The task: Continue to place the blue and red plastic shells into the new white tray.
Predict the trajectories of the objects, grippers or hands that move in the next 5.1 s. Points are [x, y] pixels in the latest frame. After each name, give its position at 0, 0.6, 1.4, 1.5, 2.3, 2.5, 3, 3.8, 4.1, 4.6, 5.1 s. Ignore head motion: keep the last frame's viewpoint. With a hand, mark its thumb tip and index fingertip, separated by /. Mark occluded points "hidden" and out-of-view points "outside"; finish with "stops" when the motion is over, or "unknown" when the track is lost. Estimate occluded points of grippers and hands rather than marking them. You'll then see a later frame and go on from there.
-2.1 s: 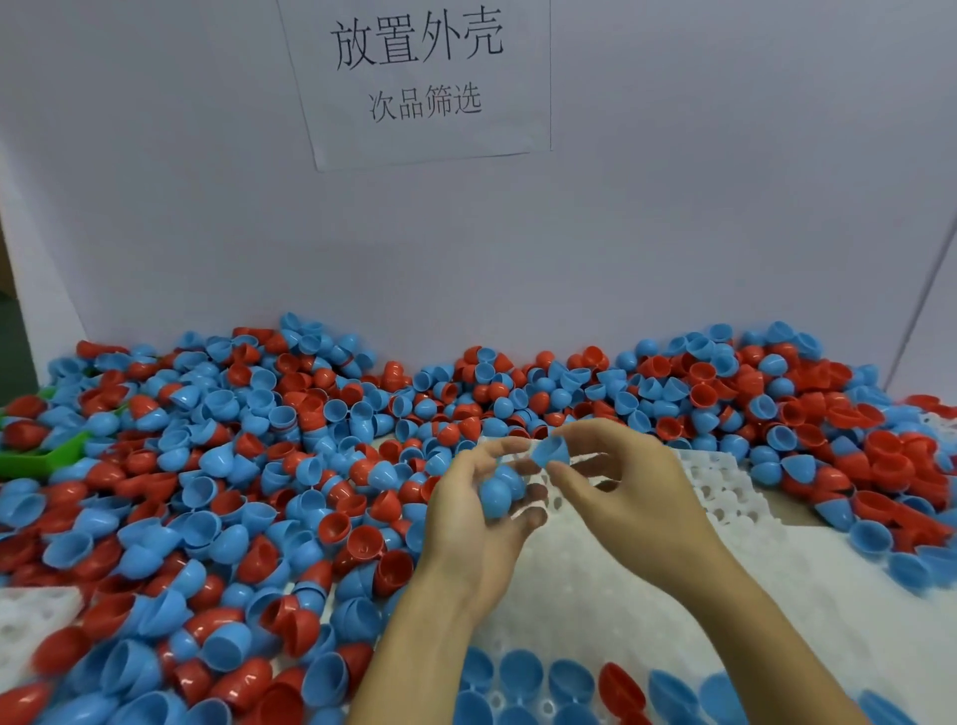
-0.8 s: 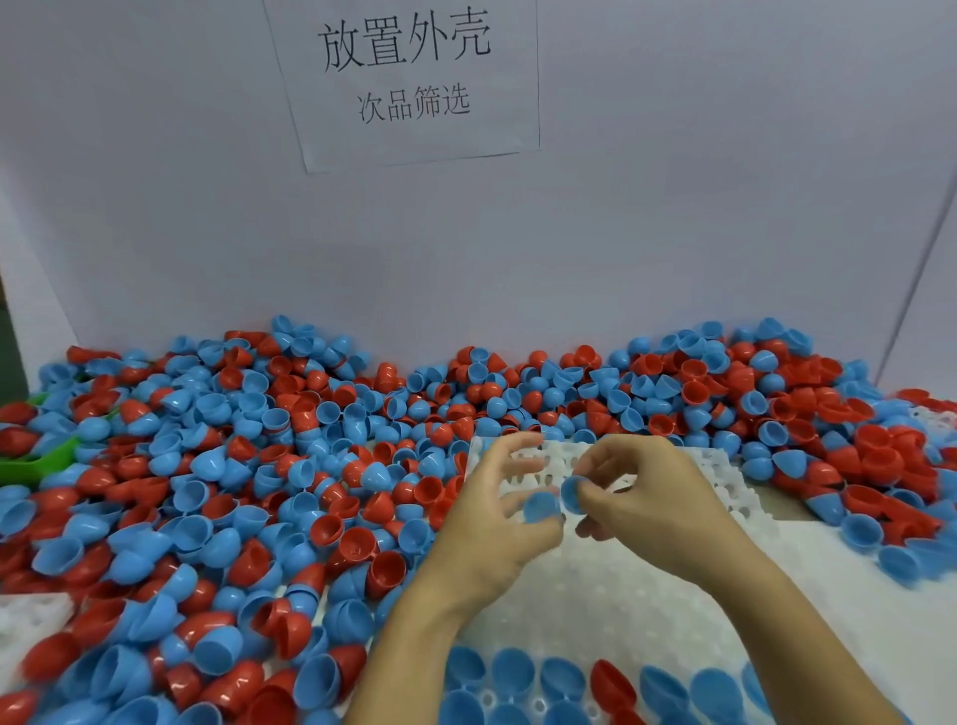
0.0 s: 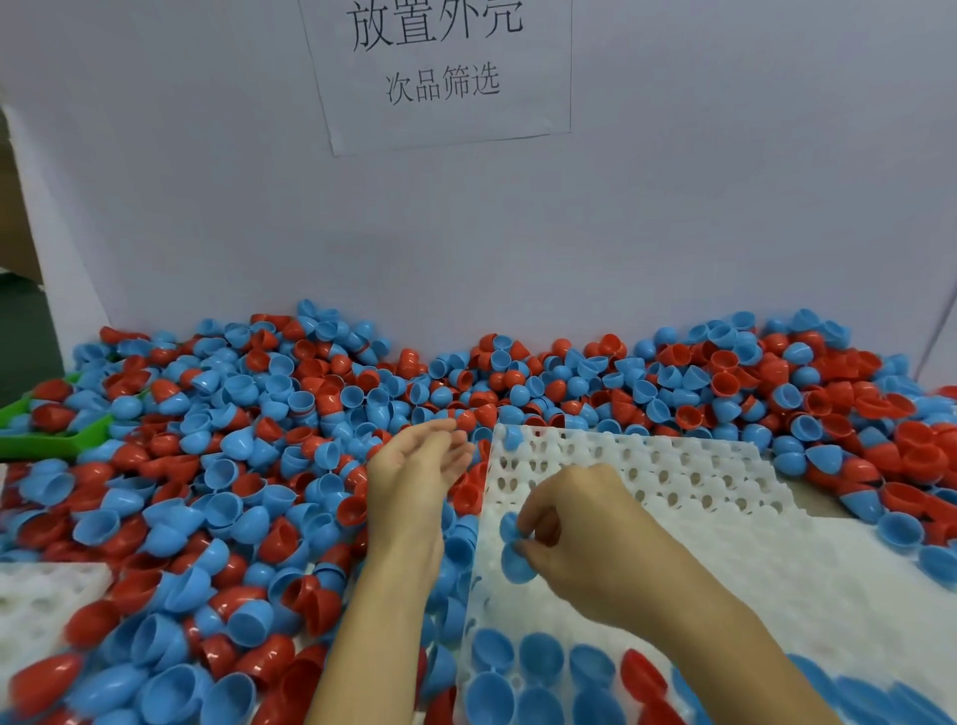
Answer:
blue hinged plastic shell: [516, 549] [491, 583] stops
handful of blue and red shells: hidden hidden hidden hidden hidden hidden hidden [478, 366] [445, 363] [438, 347] [501, 452]
left hand: [444, 435]/[457, 423] [445, 430]/[472, 422] [418, 383]/[401, 384] [425, 382]/[410, 349] [533, 389]/[505, 347] [536, 401]/[492, 356] [508, 397]/[496, 372] [495, 366]/[476, 367] [453, 326]/[446, 336] [437, 315]/[440, 328] [491, 401]/[513, 401]
right hand: [515, 529]/[522, 536] [486, 560]/[495, 555] [549, 496]/[526, 482] [543, 497]/[522, 476] [534, 494]/[509, 480] [534, 495]/[509, 483] [535, 498]/[510, 486] [534, 501]/[509, 488] [536, 497]/[510, 484] [539, 489]/[515, 477] [546, 449]/[551, 432]

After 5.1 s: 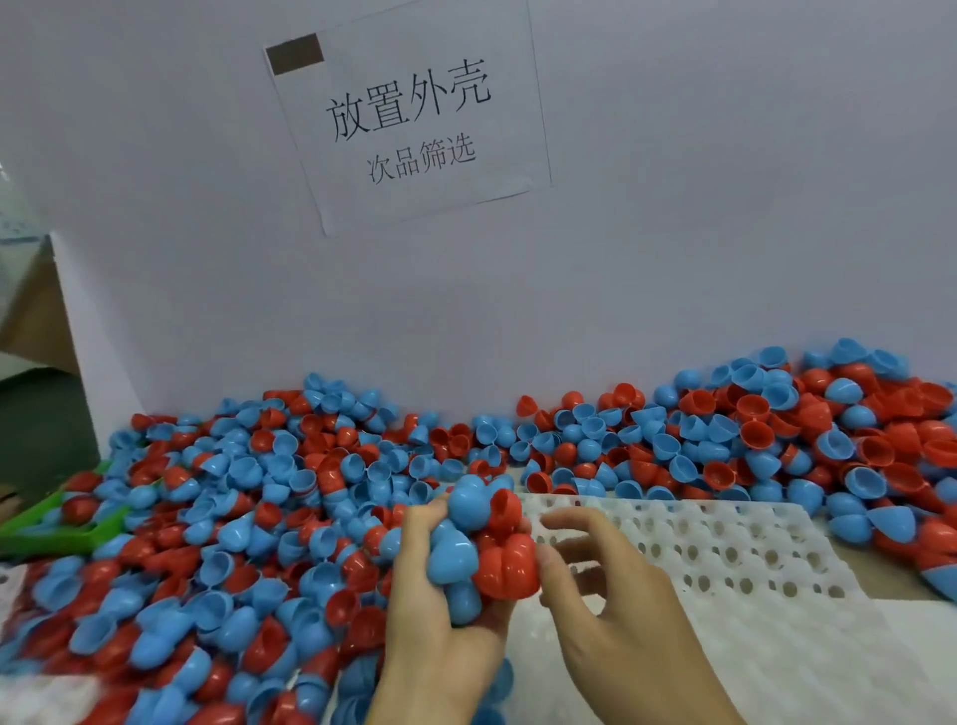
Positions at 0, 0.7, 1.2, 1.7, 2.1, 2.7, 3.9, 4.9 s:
handful of blue and red shells: [481, 547] [526, 568] [495, 558] [501, 553] [474, 544] [490, 549] [425, 541] [446, 550]
red hinged plastic shell: [511, 567] [538, 626] [522, 596] [541, 565] [504, 538] [513, 556] [503, 622] [444, 578]
blue hinged plastic shell: [456, 576] [505, 605] [472, 585] [479, 576] [447, 569] [461, 570] [412, 561] [441, 564]
blue hinged plastic shell: [470, 505] [530, 525] [489, 514] [490, 514] [459, 510] [484, 513] [420, 509] [442, 512]
left hand: [466, 489]/[495, 484] [532, 527]/[534, 512] [480, 505]/[491, 493] [483, 497]/[495, 491] [456, 495]/[473, 495] [482, 497]/[511, 499] [418, 501]/[449, 489] [431, 501]/[442, 493]
right hand: [529, 544]/[532, 524] [563, 534]/[560, 526] [547, 540]/[540, 526] [558, 520]/[560, 498] [532, 559]/[532, 524] [509, 570]/[508, 531] [511, 597]/[504, 616] [461, 567]/[451, 563]

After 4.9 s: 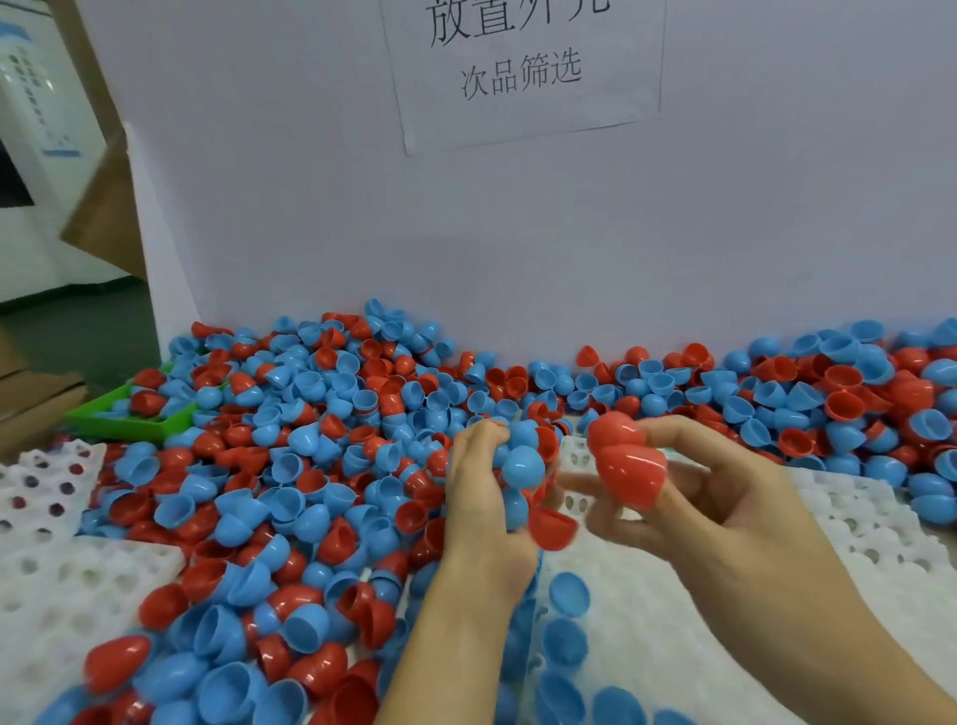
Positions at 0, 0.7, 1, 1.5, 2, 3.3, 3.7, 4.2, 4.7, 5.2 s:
handful of blue and red shells: [525, 474] [523, 464] [527, 465] [539, 464] [550, 467] [605, 489] [601, 488] [606, 490] [592, 480] [574, 474]
red hinged plastic shell: [625, 459] [622, 579] [620, 632] [620, 635] [625, 634] stops
blue hinged plastic shell: hidden hidden hidden hidden hidden [710, 436] [694, 449] [685, 499] [684, 488] [663, 554]
blue hinged plastic shell: [519, 486] [517, 482] [521, 483] [531, 486] [540, 490] [587, 524] [588, 521] [591, 524] [575, 512] [558, 505]
blue hinged plastic shell: [523, 437] [522, 432] [526, 433] [538, 435] [553, 436] [620, 467] [616, 467] [621, 468] [604, 455] [583, 445]
left hand: [515, 424]/[523, 420] [519, 422]/[527, 417] [522, 420]/[521, 410] [534, 421]/[534, 420] [550, 424]/[550, 420] [627, 471]/[623, 446] [616, 462]/[619, 445] [619, 460]/[626, 442] [602, 449]/[609, 429] [577, 437]/[580, 422]
right hand: [599, 468]/[583, 465] [606, 565]/[615, 591] [599, 616]/[611, 628] [595, 635]/[601, 609] [593, 592]/[603, 610] [723, 430]/[712, 416] [683, 440]/[678, 439] [670, 465]/[666, 470] [682, 487]/[670, 463] [646, 543]/[652, 542]

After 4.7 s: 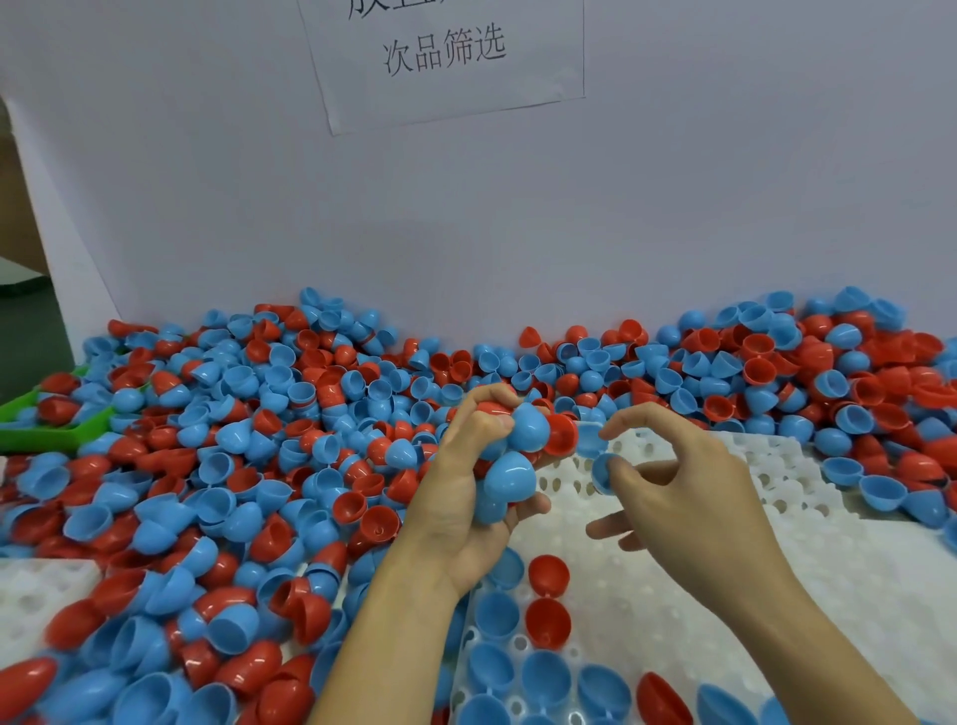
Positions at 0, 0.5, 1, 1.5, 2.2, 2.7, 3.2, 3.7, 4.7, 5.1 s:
handful of blue and red shells: [517, 454] [501, 450] [503, 451] [527, 459] [527, 449] [520, 443] [482, 432] [492, 433] [502, 435] [505, 435]
blue hinged plastic shell: [598, 454] [584, 520] [596, 609] stops
blue hinged plastic shell: [502, 487] [486, 481] [488, 483] [512, 495] [538, 514] [535, 579] [529, 585] [555, 480] [545, 473] [544, 479]
blue hinged plastic shell: [528, 429] [509, 421] [510, 423] [538, 435] [527, 449] [527, 423] [477, 408] [487, 407] [499, 411] [504, 413]
left hand: [525, 423]/[533, 404] [502, 414]/[506, 399] [507, 414]/[508, 399] [541, 434]/[540, 414] [557, 444]/[566, 404] [535, 423]/[530, 397] [480, 404]/[485, 384] [492, 404]/[497, 386] [503, 406]/[503, 383] [507, 413]/[507, 386]
right hand: [607, 455]/[593, 433] [576, 512]/[579, 510] [581, 608]/[578, 583] [568, 451]/[574, 430] [563, 440]/[549, 414] [569, 440]/[560, 416] [513, 559]/[539, 579] [566, 474]/[550, 471] [533, 476]/[531, 455] [572, 468]/[540, 459]

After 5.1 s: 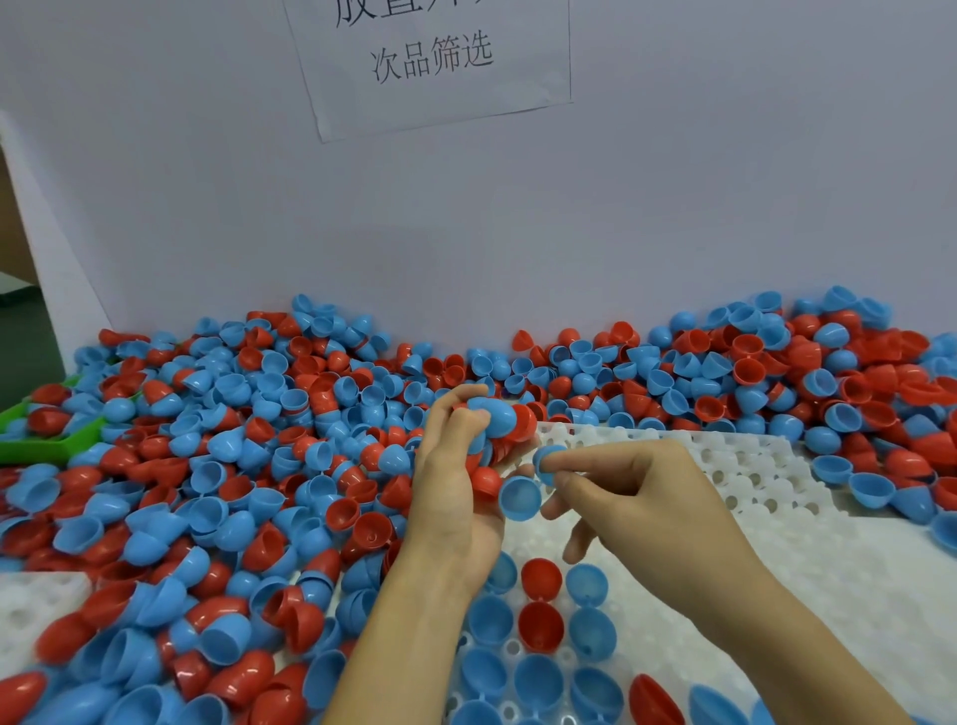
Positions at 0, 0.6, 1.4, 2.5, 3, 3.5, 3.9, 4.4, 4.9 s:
handful of blue and red shells: [495, 439] [496, 437] [497, 437] [548, 454] [548, 454] [531, 458] [509, 443] stops
blue hinged plastic shell: [534, 483] [539, 474] [635, 581] [641, 614] stops
blue hinged plastic shell: [493, 417] [497, 416] [493, 417] [558, 437] [558, 440] [567, 430] [593, 415] [570, 435] [562, 456]
blue plastic half shell: hidden hidden hidden hidden hidden hidden [495, 417] [509, 422] [519, 424]
left hand: [497, 418]/[497, 391] [500, 416]/[500, 389] [493, 412]/[496, 390] [557, 440]/[571, 407] [564, 444]/[562, 409] [553, 405]/[545, 401] [539, 412]/[515, 397] [556, 431]/[531, 405] [571, 437]/[544, 406]
right hand: [562, 471]/[530, 463] [557, 460]/[530, 458] [612, 572]/[626, 535] [580, 442]/[582, 425] [549, 471]/[558, 413] [579, 432]/[576, 407] [583, 426]/[612, 427] [580, 426]/[564, 466] [565, 466]/[567, 433]

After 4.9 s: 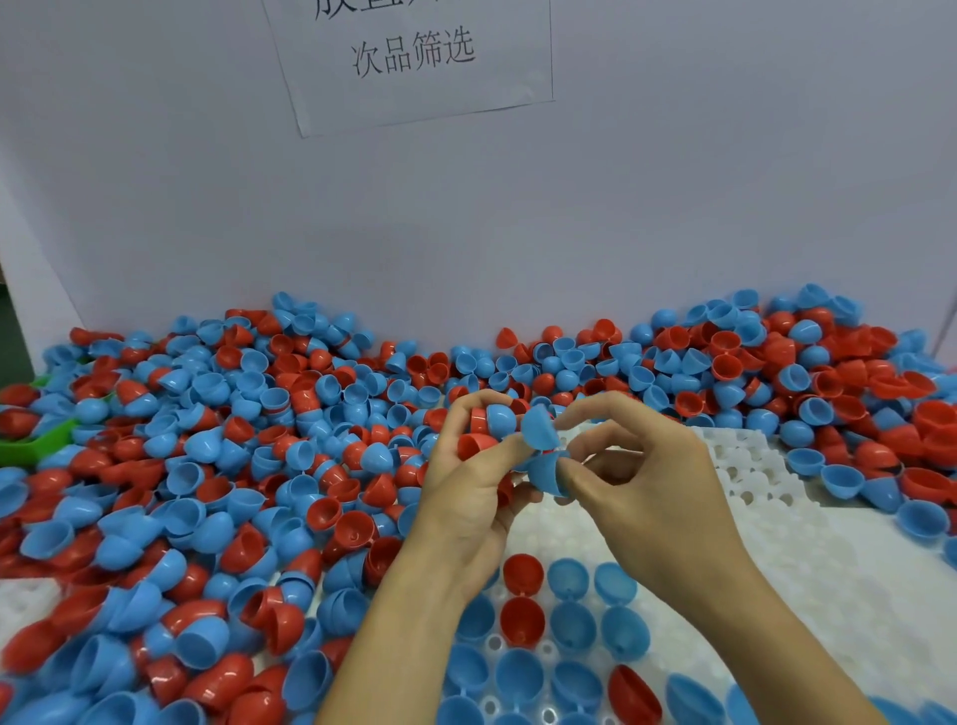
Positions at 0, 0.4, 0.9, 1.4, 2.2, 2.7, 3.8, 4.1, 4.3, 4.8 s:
handful of blue and red shells: [493, 442] [501, 444] [504, 444] [508, 444] [549, 461] [547, 462] hidden hidden [523, 451] [524, 452]
blue hinged plastic shell: [543, 451] [643, 453] [670, 613] stops
blue plastic half shell: [501, 420] [492, 421] [496, 422] [500, 420] [579, 427] [589, 415] hidden hidden [806, 381] [499, 332]
left hand: [552, 433]/[525, 402] [540, 437]/[512, 402] [540, 439]/[514, 402] [535, 436]/[522, 402] [578, 475]/[578, 404] [575, 470]/[576, 427] unknown
right hand: [547, 461]/[548, 429] [635, 454]/[632, 442] [663, 625]/[665, 606] [621, 547]/[627, 551] [586, 419]/[585, 431] [592, 413]/[588, 410] unknown

